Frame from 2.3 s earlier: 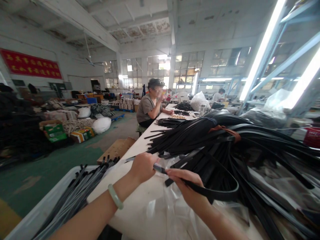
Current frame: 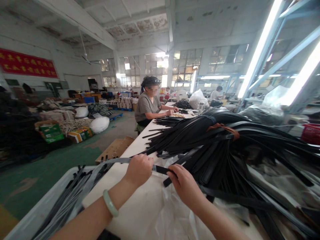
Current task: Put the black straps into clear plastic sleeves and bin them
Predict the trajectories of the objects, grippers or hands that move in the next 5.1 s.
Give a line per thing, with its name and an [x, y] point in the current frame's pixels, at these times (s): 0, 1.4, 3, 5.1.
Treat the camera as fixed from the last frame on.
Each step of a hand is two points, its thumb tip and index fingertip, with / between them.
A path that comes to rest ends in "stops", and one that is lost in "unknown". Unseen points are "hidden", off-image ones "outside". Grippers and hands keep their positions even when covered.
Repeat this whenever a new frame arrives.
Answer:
black strap: [138, 163] [143, 166] [28, 175] hidden
clear plastic sleeve: [118, 161] [135, 165] [28, 175] hidden
left hand: [150, 161]/[150, 165] [168, 170]/[167, 173] [28, 180]/[16, 194] [148, 181]/[135, 190]
right hand: [169, 172]/[166, 172] [173, 168]/[178, 179] [164, 202]/[161, 196] [179, 164]/[174, 159]

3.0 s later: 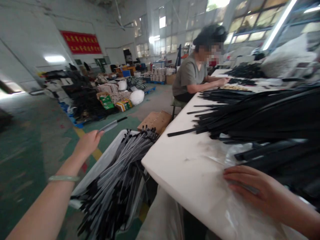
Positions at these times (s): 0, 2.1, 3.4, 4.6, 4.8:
black strap: hidden [307, 141] outside outside outside
clear plastic sleeve: hidden [190, 178] [231, 157] [237, 157] [238, 156]
left hand: [103, 133]/[100, 141] [224, 168]/[203, 171] [253, 151]/[245, 153] [254, 154]/[254, 158] [249, 151]/[244, 161]
right hand: [230, 188]/[222, 180] [259, 153]/[249, 145] [280, 152]/[272, 152] [264, 162]/[248, 152] [270, 154]/[264, 149]

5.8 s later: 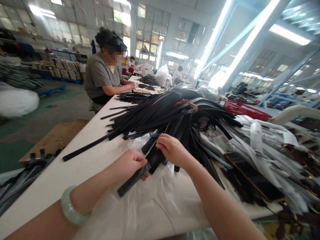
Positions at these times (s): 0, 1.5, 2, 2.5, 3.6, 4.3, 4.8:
black strap: [151, 155] [149, 141] [150, 144] [151, 147] [144, 151] [119, 182] outside
clear plastic sleeve: [131, 183] hidden hidden hidden [115, 185] [116, 190] outside
right hand: [158, 144]/[159, 150] [152, 145]/[151, 141] unknown

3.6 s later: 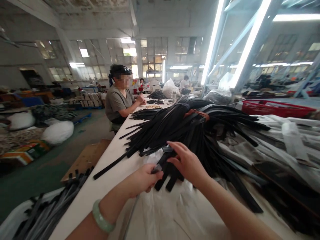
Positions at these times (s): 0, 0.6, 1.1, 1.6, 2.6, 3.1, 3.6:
black strap: [159, 167] [139, 199] outside hidden hidden hidden hidden
clear plastic sleeve: [136, 201] [137, 206] outside hidden hidden hidden hidden
clear plastic sleeve: hidden hidden hidden hidden [147, 212] [127, 231] outside
left hand: [167, 172]/[159, 177] [161, 161]/[162, 179] [140, 211]/[144, 212] outside outside unknown
right hand: [169, 159]/[167, 147] [162, 162]/[164, 169] [169, 165]/[170, 167] [167, 173]/[164, 166] [154, 185]/[148, 172] [154, 184]/[148, 171] [154, 193]/[146, 169]

